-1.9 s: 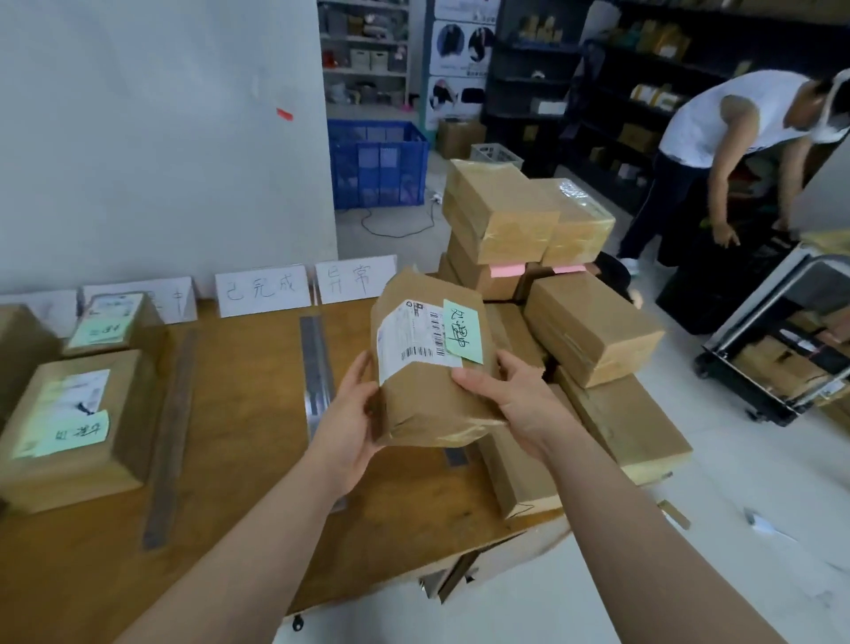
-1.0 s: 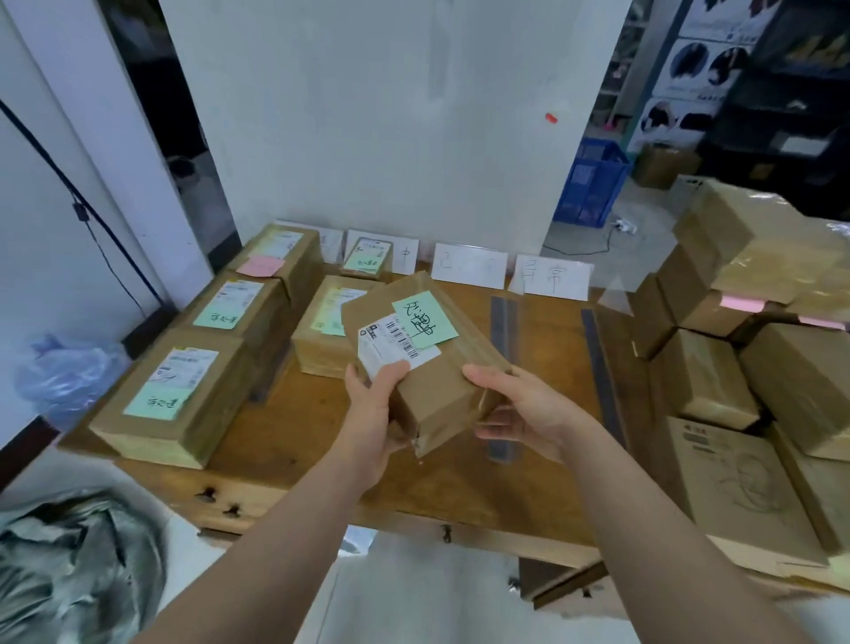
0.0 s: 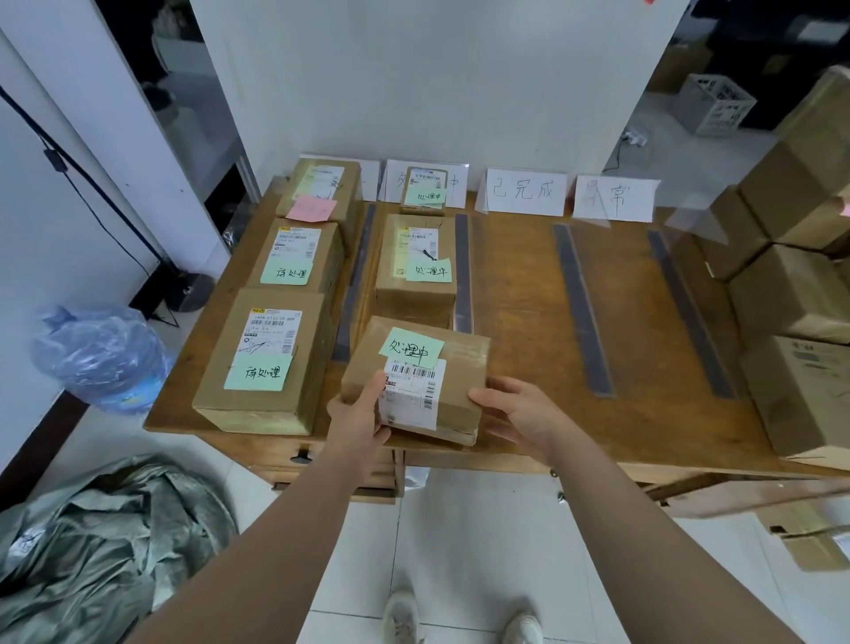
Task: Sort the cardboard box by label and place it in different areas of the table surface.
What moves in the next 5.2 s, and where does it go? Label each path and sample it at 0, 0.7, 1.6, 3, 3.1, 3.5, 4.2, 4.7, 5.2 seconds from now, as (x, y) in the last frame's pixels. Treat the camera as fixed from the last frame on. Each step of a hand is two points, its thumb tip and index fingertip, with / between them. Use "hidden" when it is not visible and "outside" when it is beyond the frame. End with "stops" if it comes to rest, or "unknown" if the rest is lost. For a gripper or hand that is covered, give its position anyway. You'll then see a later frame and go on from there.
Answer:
cardboard box with green note and wraparound barcode label: (417, 378) (414, 362) (409, 350) stops
cardboard box with pink note: (823, 120) (823, 120) (823, 120) (823, 120) (823, 120) (835, 162) (817, 139) (773, 157) (677, 177)
left hand: (386, 378)/(358, 391) (389, 370)/(357, 384) (382, 366)/(337, 364) outside outside/(841, 124) outside/(830, 146) outside outside/(815, 165) (712, 192)/(692, 177)
right hand: (466, 395)/(471, 383) (457, 388)/(471, 361) (475, 373)/(490, 348) outside outside outside outside outside (808, 193)/(792, 162)

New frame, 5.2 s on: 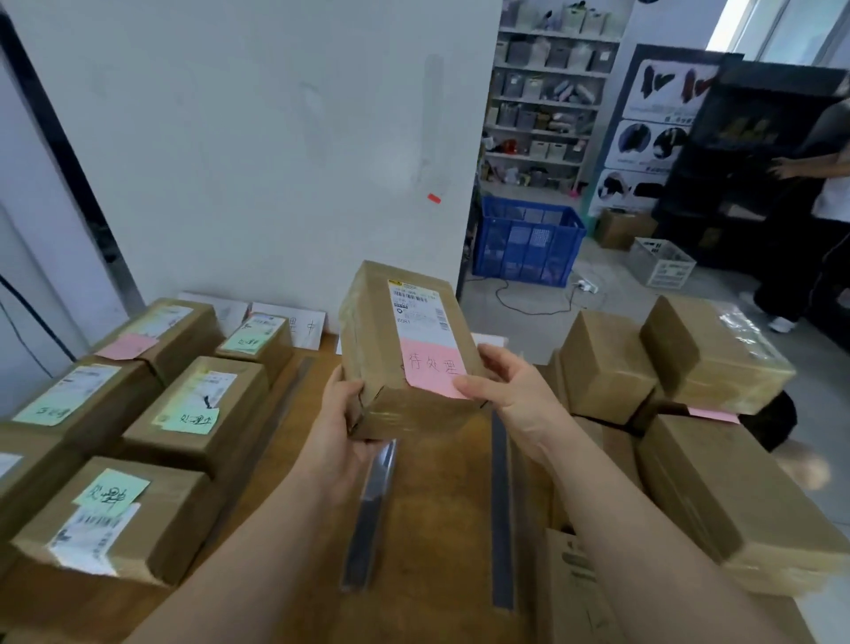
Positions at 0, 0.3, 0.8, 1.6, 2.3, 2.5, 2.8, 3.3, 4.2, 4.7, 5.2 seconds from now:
cardboard box with pink note: (409, 349) (371, 356) (353, 394) (163, 318) (130, 306) (132, 311) stops
left hand: (363, 376)/(370, 356) (314, 366)/(318, 352) (284, 370)/(300, 370) (76, 296)/(115, 304) (69, 289)/(87, 283) (74, 299)/(91, 291) (75, 304)/(92, 298) (51, 288)/(73, 278) (233, 417)/(270, 395) (491, 547)/(514, 500) (683, 504)/(676, 465)
right hand: (451, 385)/(467, 349) (387, 377)/(405, 361) (343, 394)/(376, 385) (146, 318)/(186, 308) (105, 306)/(142, 301) (109, 313)/(143, 307) (114, 316)/(151, 310) (124, 304)/(155, 293) (297, 478)/(341, 446) outside/(663, 611) (822, 585)/outside

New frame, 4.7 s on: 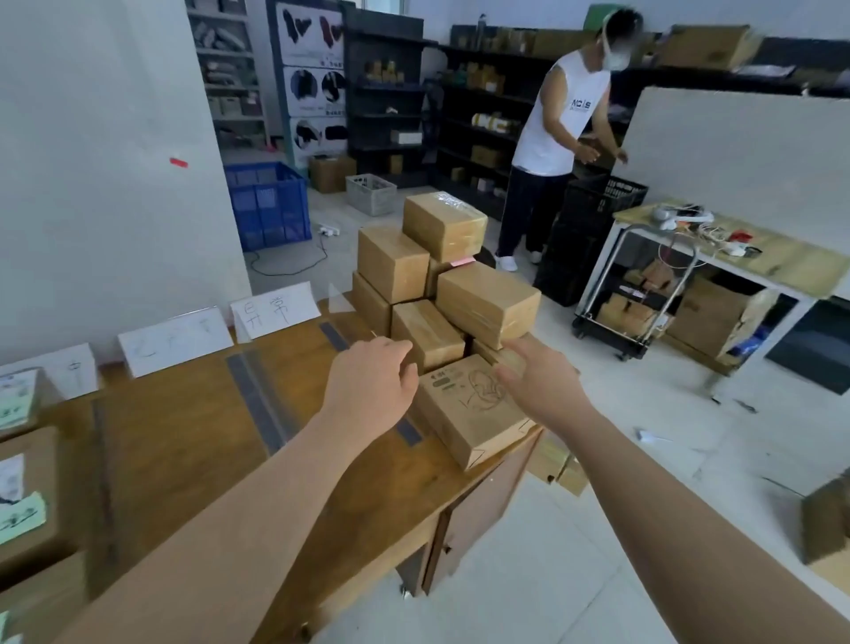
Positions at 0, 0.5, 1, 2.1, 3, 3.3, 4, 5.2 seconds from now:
small cardboard box with green note: (487, 303) (487, 303) (486, 307) (466, 306) (325, 324) (237, 342) (187, 374) (183, 382)
left hand: (416, 357)/(411, 333) (478, 300)/(466, 286) (495, 297)/(477, 302) (477, 291)/(476, 302) (312, 316)/(290, 337) (192, 347)/(187, 360) (146, 383)/(147, 383) (177, 339)/(161, 327)
right hand: (495, 361)/(497, 334) (536, 301)/(544, 290) (530, 290)/(535, 297) (512, 298)/(497, 303) (367, 309)/(359, 297) (271, 325)/(273, 315) (209, 366)/(215, 354) (228, 336)/(234, 315)

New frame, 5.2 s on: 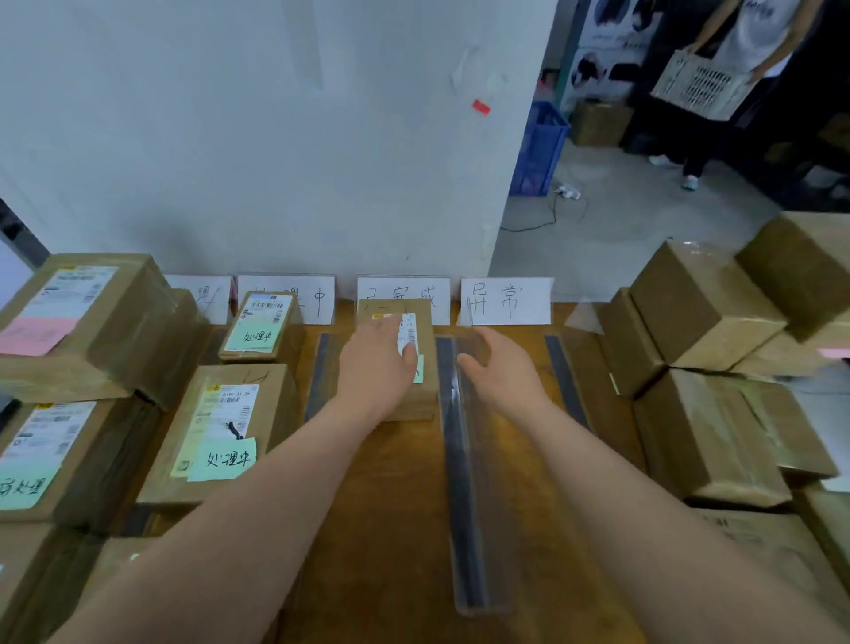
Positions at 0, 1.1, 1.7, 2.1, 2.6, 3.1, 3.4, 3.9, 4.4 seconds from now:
headphone-print cardboard box with yellow note: (777, 558) (777, 558) (768, 620) outside outside outside outside outside (643, 536)
left hand: (409, 339)/(398, 313) outside outside outside outside outside outside outside (673, 636)/(561, 541)
right hand: (460, 353)/(473, 322) outside outside outside outside outside outside outside (760, 623)/(755, 554)

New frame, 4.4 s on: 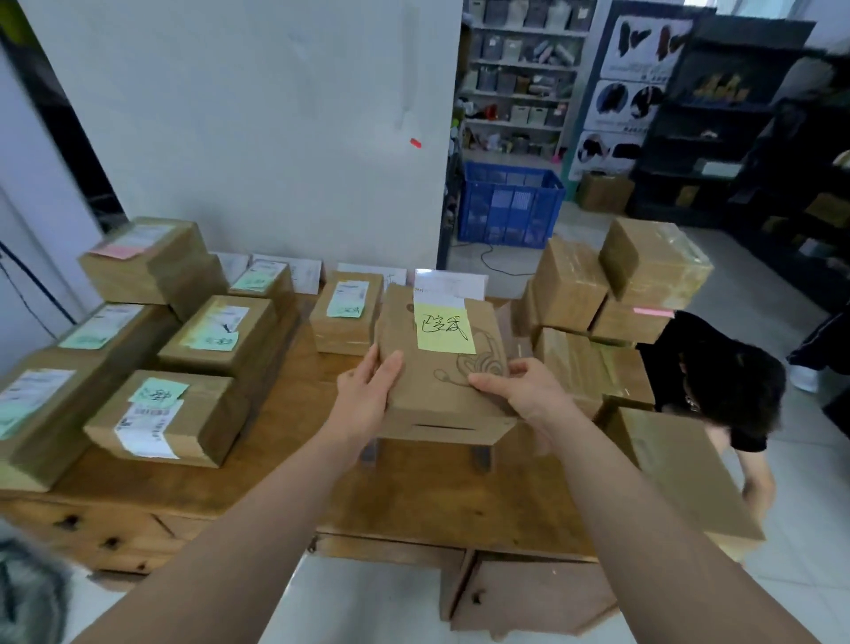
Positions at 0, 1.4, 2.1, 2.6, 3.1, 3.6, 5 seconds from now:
headphone-print cardboard box with yellow note: (442, 365) (332, 382) (329, 380) (311, 374) stops
clear plastic divider with dark base strip: (511, 325) (511, 325) (511, 325) (511, 325) (511, 325) (510, 371) (505, 374)
left hand: (395, 345)/(374, 336) (293, 374)/(291, 363) (300, 362)/(296, 345) (376, 315)/(380, 300) (528, 382)/(501, 362) (551, 431)/(533, 424) (535, 413)/(491, 390)
right hand: (465, 374)/(496, 367) (338, 381)/(357, 374) (340, 362)/(368, 352) (428, 336)/(460, 322) (575, 388)/(601, 379) (581, 392)/(582, 379) (578, 384)/(583, 365)

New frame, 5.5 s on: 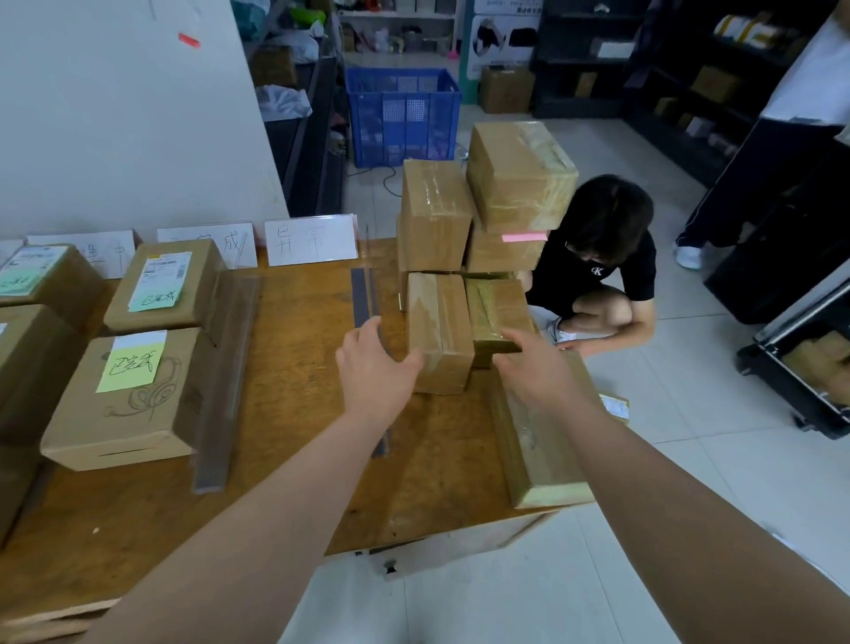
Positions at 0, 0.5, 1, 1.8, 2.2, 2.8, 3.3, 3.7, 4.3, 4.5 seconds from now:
large taped cardboard box with green note: (545, 438) (540, 439) (528, 426) (189, 352) (88, 441) (191, 319) (111, 354) (72, 493) (131, 519) (141, 507)
left hand: (416, 345)/(373, 313) (528, 434)/(517, 418) (532, 438)/(469, 407) outside/(70, 406) outside outside/(65, 317) outside outside outside outside/(8, 541)
right hand: (498, 354)/(501, 330) (595, 424)/(595, 439) (562, 417)/(588, 411) (151, 392)/(168, 389) outside/(62, 446) (158, 292)/(168, 299) (42, 329)/(97, 321) outside/(39, 496) (68, 565)/(116, 520) (90, 555)/(124, 513)

